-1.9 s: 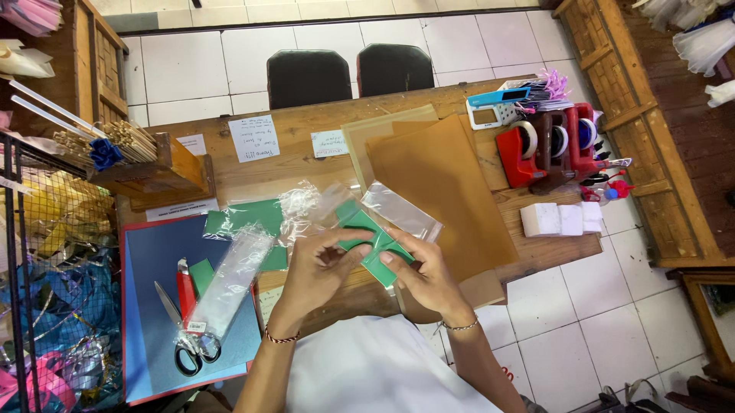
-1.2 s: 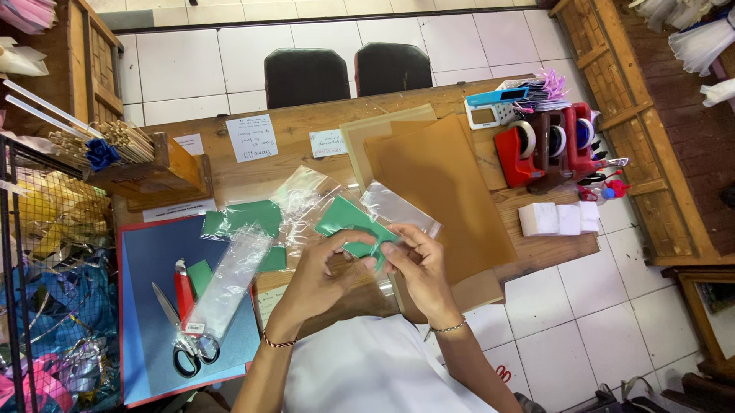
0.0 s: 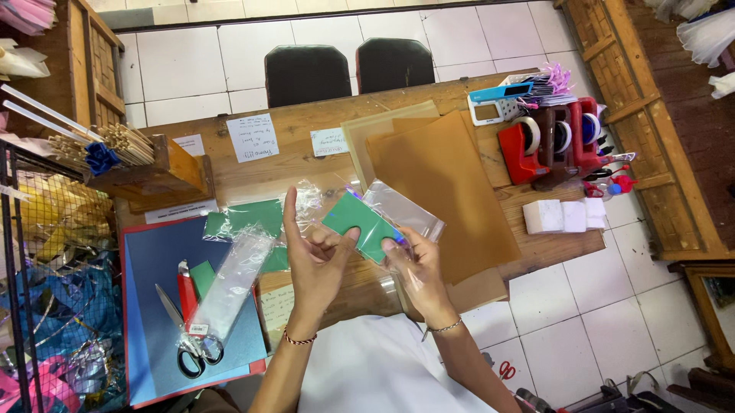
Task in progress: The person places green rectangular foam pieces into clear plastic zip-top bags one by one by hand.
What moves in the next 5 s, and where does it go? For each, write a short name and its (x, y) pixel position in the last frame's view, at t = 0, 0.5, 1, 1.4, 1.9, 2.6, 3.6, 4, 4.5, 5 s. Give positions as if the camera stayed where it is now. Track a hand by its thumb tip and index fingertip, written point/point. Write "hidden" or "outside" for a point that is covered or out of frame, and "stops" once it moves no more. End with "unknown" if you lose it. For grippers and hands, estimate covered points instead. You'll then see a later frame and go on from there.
green foam rectangle: (361, 225) (364, 224) (354, 216) (263, 203) (241, 214) stops
clear plastic bag: (365, 229) (376, 232) (370, 229) (283, 207) (253, 214) stops
green foam rectangle: (358, 227) (358, 227) (358, 227) (358, 227) (358, 227) (358, 227) (360, 225) (376, 230) (364, 231) (353, 231)
clear plastic bag: (404, 210) (404, 210) (404, 210) (404, 210) (399, 203) (441, 204) (306, 212) (298, 224) (322, 221) (320, 223)
left hand: (353, 235)/(291, 196) (361, 238)/(329, 201) (352, 241)/(338, 226) (272, 213)/(247, 211) (268, 239)/(242, 232) (369, 250)/(362, 231) (316, 223)/(296, 196) (306, 217)/(288, 194) (325, 216)/(306, 190) (347, 237)/(309, 180)
right hand: (384, 240)/(381, 236) (375, 239)/(375, 238) (373, 239)/(372, 235) (377, 239)/(379, 229) (414, 225)/(436, 209) (440, 232)/(441, 238) (365, 253)/(379, 234) (379, 248)/(383, 234) (374, 246)/(367, 219) (369, 245)/(359, 218)

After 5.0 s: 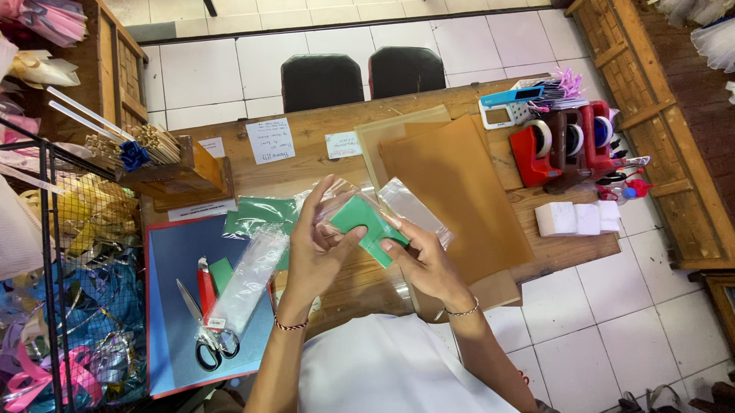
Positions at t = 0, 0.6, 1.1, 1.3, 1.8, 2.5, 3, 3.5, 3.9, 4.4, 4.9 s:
green foam rectangle: (367, 227) (357, 219) (355, 221) (358, 224) (356, 215) (299, 204) (265, 208) (286, 206) (283, 205) (257, 210) (261, 213)
clear plastic bag: (342, 209) (337, 196) (335, 203) (342, 209) (365, 222) (317, 212) (288, 209) (312, 199) (307, 198) (282, 206) (276, 208)
left hand: (363, 231)/(327, 177) (353, 221)/(277, 174) (339, 216)/(250, 184) (345, 223)/(261, 183) (359, 231)/(291, 182) (311, 214)/(265, 195) (271, 216)/(258, 199) (312, 217)/(302, 205) (309, 215)/(298, 204) (279, 221)/(258, 202) (316, 243)/(289, 231)
right hand: (384, 240)/(374, 214) (386, 240)/(387, 217) (381, 244)/(380, 240) (380, 247)/(379, 238) (385, 243)/(387, 241) (394, 232)/(394, 215) (434, 235)/(444, 233) (387, 213)/(384, 214) (379, 205)/(385, 191) (425, 233)/(440, 224) (437, 227)/(441, 225)

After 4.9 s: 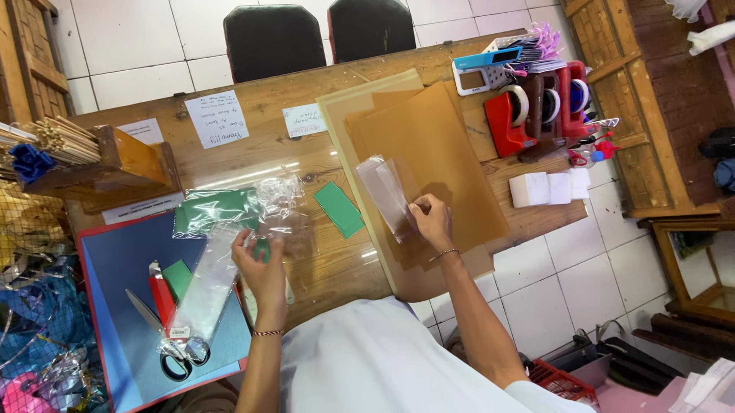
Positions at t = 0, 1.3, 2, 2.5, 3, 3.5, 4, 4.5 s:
green foam rectangle: (339, 210) (358, 202) (334, 232) (329, 225) (323, 219) (327, 231) (322, 232) (314, 222)
clear plastic bag: (388, 197) (272, 221) (265, 225) (298, 240) (289, 225) (321, 254) (335, 268) (334, 253)
left hand: (280, 241)/(248, 230) (281, 209)/(270, 188) (289, 208)/(278, 191) (323, 226)/(311, 201) (336, 245)/(326, 210) (306, 225)/(239, 178) (316, 226)/(212, 183) (319, 229)/(230, 184)
right hand: (411, 206)/(415, 204) (363, 217)/(361, 215) (351, 250)/(345, 221) (351, 235)/(349, 235) (348, 233)/(349, 220) (346, 239)/(354, 232) (349, 234)/(348, 224) (348, 231)/(350, 230)

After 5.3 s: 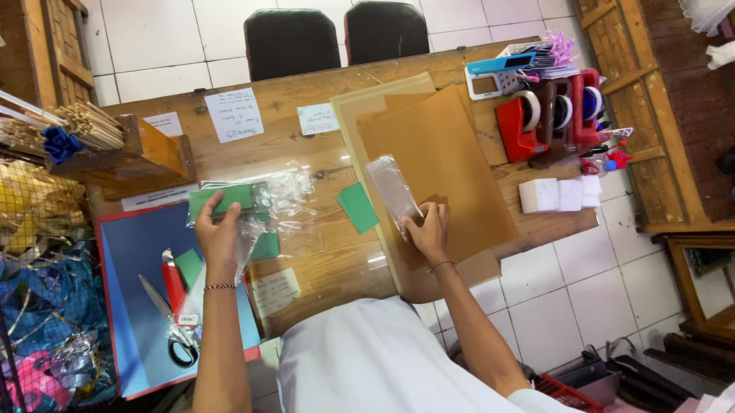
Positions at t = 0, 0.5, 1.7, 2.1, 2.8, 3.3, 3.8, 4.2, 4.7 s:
green foam rectangle: (358, 208) (358, 208) (362, 205) (374, 198) (369, 199) (375, 188) (391, 201) (392, 200) (386, 192)
clear plastic bag: (394, 193) (405, 186) (291, 193) (290, 192) (304, 185) (348, 186) (390, 212) (419, 233) (422, 240)
left hand: (239, 206)/(222, 190) (297, 231)/(259, 213) (306, 196)/(295, 176) (304, 183)/(292, 164) (345, 185)/(335, 161) (396, 229)/(397, 203) (370, 199)/(362, 159) (384, 196)/(239, 144) (373, 202)/(295, 148)
right hand: (404, 220)/(421, 211) (431, 208)/(429, 203) (362, 219)/(378, 209) (386, 203)/(389, 191) (394, 212)/(396, 188) (408, 217)/(411, 201) (424, 217)/(421, 207) (415, 228)/(409, 218) (415, 225)/(413, 226)

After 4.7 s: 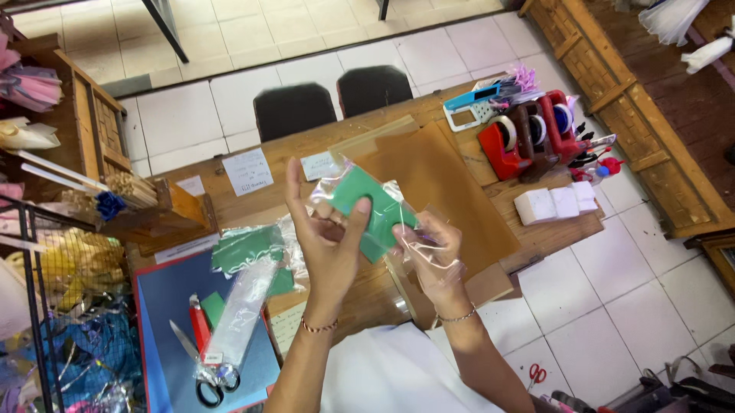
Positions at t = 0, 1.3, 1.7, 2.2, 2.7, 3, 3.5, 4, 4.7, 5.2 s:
green foam rectangle: (370, 202) (348, 195) (342, 195) (343, 194) (343, 182) (238, 197) (237, 239) (236, 233) stops
clear plastic bag: (385, 218) (362, 211) (358, 211) (357, 209) (353, 199) (257, 204) (261, 232) (252, 228) stops
green foam rectangle: (372, 247) (372, 247) (372, 247) (372, 247) (372, 247) (372, 247) (372, 247) (372, 247) (366, 236) (366, 223)
clear plastic bag: (420, 223) (420, 223) (420, 223) (420, 223) (420, 223) (420, 223) (414, 236) (418, 240) (326, 222) (311, 209)
left hand: (357, 209)/(291, 173) (367, 179)/(287, 136) (352, 174)/(283, 140) (355, 174)/(282, 134) (343, 208)/(323, 175) (253, 218)/(243, 205) (255, 248)/(237, 236) (307, 256)/(291, 243) (342, 240)/(344, 231) (315, 205)/(308, 192)
right hand: (398, 227)/(397, 229) (387, 212)/(383, 214) (387, 217)/(387, 203) (390, 209)/(390, 201) (384, 208)/(382, 199) (381, 225)/(382, 218) (416, 237)/(433, 235) (423, 236)/(430, 236) (368, 242)/(385, 231) (370, 237)/(373, 228)

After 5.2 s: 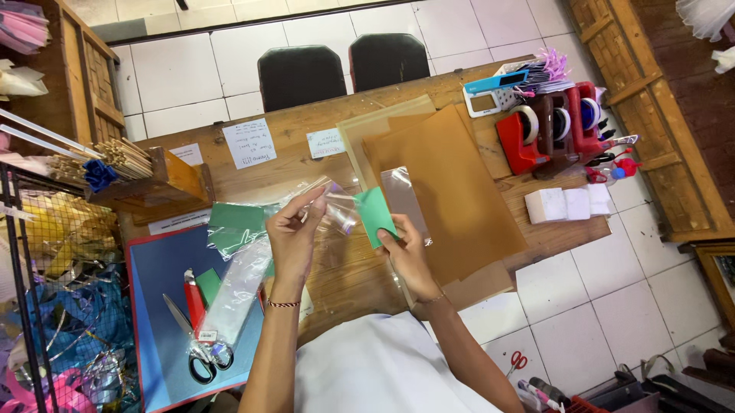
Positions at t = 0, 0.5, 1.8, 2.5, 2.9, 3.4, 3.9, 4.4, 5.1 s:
green foam rectangle: (376, 217) (365, 216) (340, 210) (357, 214) (359, 219) (352, 215) (346, 204) (336, 213) (297, 212)
clear plastic bag: (322, 204) (321, 192) (321, 199) (329, 202) (325, 205) (346, 212) (364, 221) (357, 228) (325, 223)
left hand: (325, 198)/(318, 184) (335, 194)/(327, 177) (335, 213)/(323, 192) (350, 224)/(349, 202) (327, 219)/(302, 177) (332, 212)/(251, 173) (347, 219)/(274, 171) (334, 204)/(263, 165) (307, 226)/(298, 209)
right hand: (378, 231)/(381, 221) (375, 235)/(374, 216) (380, 239)/(374, 207) (371, 227)/(372, 202) (368, 230)/(376, 230) (373, 231)/(373, 225) (376, 224)/(378, 227) (370, 227)/(371, 223) (360, 233)/(362, 222)

